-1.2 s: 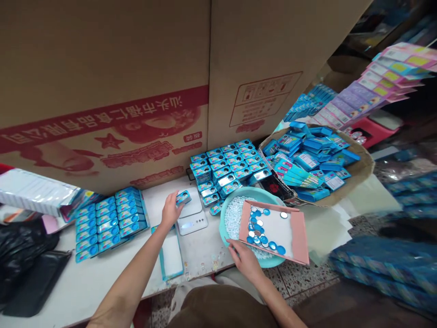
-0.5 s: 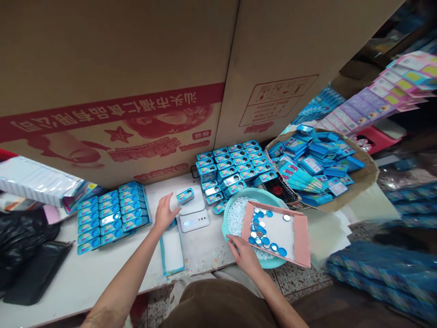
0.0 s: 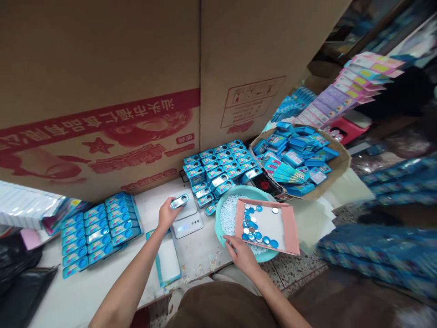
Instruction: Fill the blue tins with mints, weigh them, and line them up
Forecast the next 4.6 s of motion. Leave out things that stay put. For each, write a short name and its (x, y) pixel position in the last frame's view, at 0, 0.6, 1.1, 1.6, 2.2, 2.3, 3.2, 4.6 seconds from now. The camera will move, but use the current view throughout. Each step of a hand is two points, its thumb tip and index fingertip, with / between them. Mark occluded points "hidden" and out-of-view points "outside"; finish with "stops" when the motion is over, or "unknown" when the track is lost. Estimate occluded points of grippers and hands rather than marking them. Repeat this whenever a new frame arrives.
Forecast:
small blue mint tin: (180, 201) (220, 220) (222, 223) (177, 200) (179, 200) (179, 200) (179, 200) (204, 213)
left hand: (181, 206)/(178, 200) (219, 225)/(223, 213) (219, 229)/(223, 218) (179, 205)/(174, 198) (173, 217)/(162, 203) (169, 225)/(159, 212) (174, 219)/(164, 206) (208, 221)/(202, 210)
right hand: (228, 244)/(222, 238) (242, 245)/(236, 239) (244, 246)/(238, 239) (243, 251)/(237, 246) (240, 252)/(235, 246) (238, 251)/(233, 245) (235, 249)/(229, 245) (243, 250)/(237, 244)

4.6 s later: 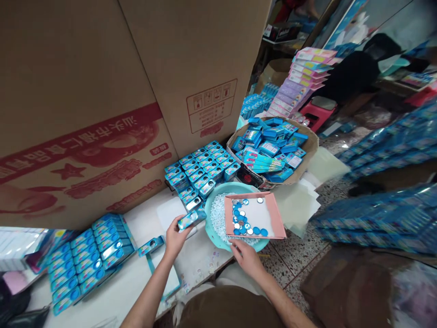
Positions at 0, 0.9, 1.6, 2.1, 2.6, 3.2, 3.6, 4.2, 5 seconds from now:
small blue mint tin: (189, 220) (166, 212) (167, 213) (166, 211) (201, 218) (202, 222) (168, 215) stops
left hand: (193, 226)/(187, 217) (168, 221)/(155, 209) (167, 276)/(158, 269) (169, 217)/(158, 209) (202, 223)/(201, 213) (204, 226)/(203, 216) (171, 219)/(164, 214) (160, 239)/(151, 231) outside/(139, 322)
right hand: (232, 248)/(227, 243) (235, 255)/(230, 250) (229, 253)/(223, 248) (234, 253)/(229, 249) (236, 245)/(229, 240) (239, 244)/(233, 241) (239, 247)/(233, 244) (236, 254)/(232, 250) (217, 302)/(213, 292)

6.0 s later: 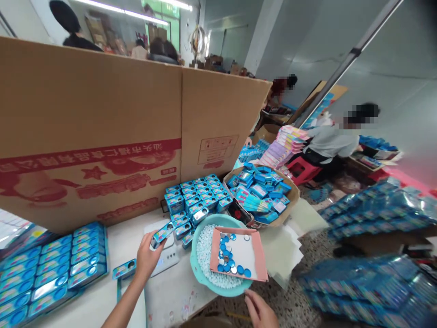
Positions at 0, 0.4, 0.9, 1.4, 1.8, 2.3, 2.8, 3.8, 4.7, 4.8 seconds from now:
small blue mint tin: (163, 234) (193, 250) (192, 248) (197, 244) (183, 245) (154, 233) (157, 230) (158, 231) (199, 235) (194, 234)
left hand: (165, 239)/(161, 231) (198, 252)/(199, 240) (198, 248)/(199, 237) (200, 246)/(196, 237) (186, 248)/(177, 242) (157, 236)/(151, 232) (159, 237)/(151, 226) (154, 240)/(145, 228) (197, 241)/(196, 231) (192, 239)/(188, 231)

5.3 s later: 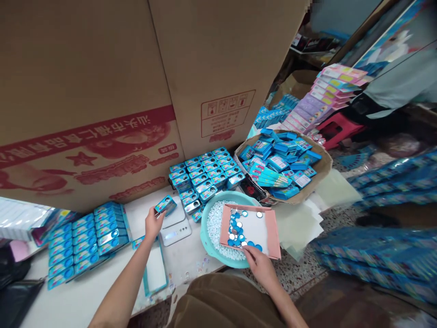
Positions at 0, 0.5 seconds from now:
left hand: (166, 211)/(160, 208) (159, 226)/(150, 216)

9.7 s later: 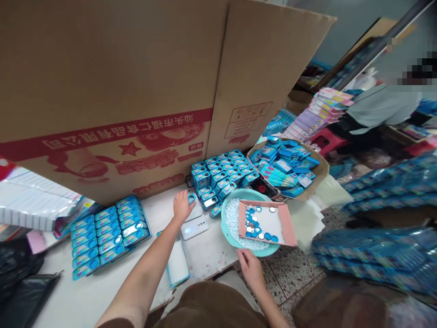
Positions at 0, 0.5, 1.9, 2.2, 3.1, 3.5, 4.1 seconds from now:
small blue mint tin: (190, 199) (180, 255) hidden hidden (177, 234) stops
small blue mint tin: hidden hidden hidden (205, 184) (188, 201) stops
left hand: (193, 201)/(188, 193) (179, 260)/(180, 248) (206, 185)/(202, 174) (205, 186)/(206, 181) (189, 206)/(182, 194) (180, 221)/(170, 212) (173, 224)/(167, 219)
right hand: (239, 251)/(236, 254) (248, 260)/(243, 262) unknown

